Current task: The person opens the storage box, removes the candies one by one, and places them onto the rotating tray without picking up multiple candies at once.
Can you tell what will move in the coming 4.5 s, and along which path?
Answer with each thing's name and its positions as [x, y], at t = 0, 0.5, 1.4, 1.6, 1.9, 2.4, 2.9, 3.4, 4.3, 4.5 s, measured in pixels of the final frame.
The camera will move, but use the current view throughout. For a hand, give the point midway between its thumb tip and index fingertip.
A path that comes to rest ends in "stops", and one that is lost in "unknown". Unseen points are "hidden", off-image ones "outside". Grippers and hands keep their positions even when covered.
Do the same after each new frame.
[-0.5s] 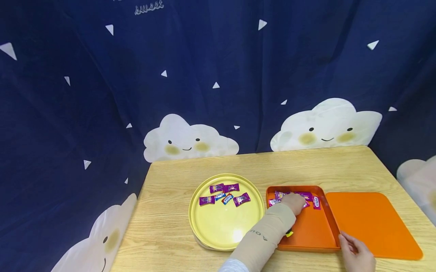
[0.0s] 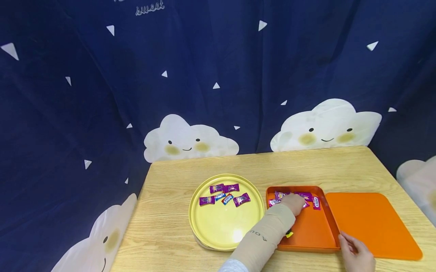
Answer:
blue and red wrapped candy: hidden hidden [292, 190] [282, 188] [268, 192] [256, 206] [250, 212] [249, 212] [244, 212] [244, 212]

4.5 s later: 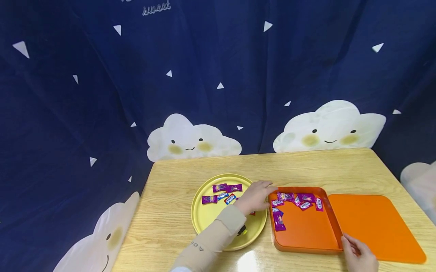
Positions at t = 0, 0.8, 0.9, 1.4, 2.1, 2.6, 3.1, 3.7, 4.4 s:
purple wrapped candy: [279, 223] [279, 223] [279, 223] [280, 227] [281, 227] [286, 225] [281, 214] [244, 208] [214, 214]
left hand: [275, 196] [291, 216] [290, 219] [284, 222] [284, 222] [285, 223] [281, 214] [244, 209] [215, 215]

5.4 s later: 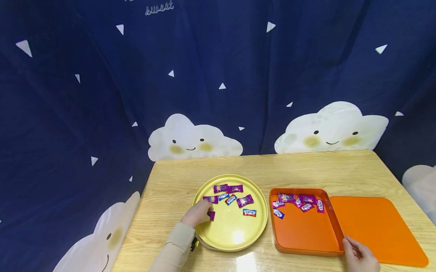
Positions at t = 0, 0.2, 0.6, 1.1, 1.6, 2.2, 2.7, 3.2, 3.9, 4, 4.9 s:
left hand: [212, 217] [212, 216] [222, 200] [249, 191] [285, 196] [286, 209] [289, 207] [290, 208] stops

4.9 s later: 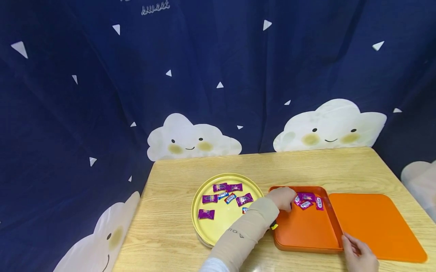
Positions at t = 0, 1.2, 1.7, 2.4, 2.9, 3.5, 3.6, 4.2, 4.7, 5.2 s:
blue and white wrapped candy: hidden [237, 200] [226, 202] [225, 203] hidden hidden hidden [219, 205] stops
left hand: [291, 207] [238, 201] [225, 204] [224, 204] [224, 203] [248, 190] [254, 190] [286, 196] [291, 201] [287, 197]

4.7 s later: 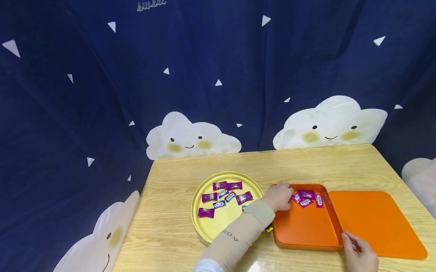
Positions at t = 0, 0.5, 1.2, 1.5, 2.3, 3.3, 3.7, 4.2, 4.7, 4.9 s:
pink and white wrapped candy: hidden hidden hidden hidden hidden [264, 189] [244, 193] [234, 203] stops
left hand: [291, 199] [287, 195] [288, 197] [288, 197] [292, 200] [263, 191] [243, 196] [232, 205] stops

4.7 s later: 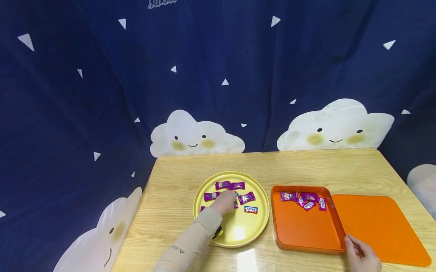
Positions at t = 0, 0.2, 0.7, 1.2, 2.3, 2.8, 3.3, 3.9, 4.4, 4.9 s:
left hand: [234, 206] [234, 206] [234, 206] [249, 192] [301, 197] [298, 201] stops

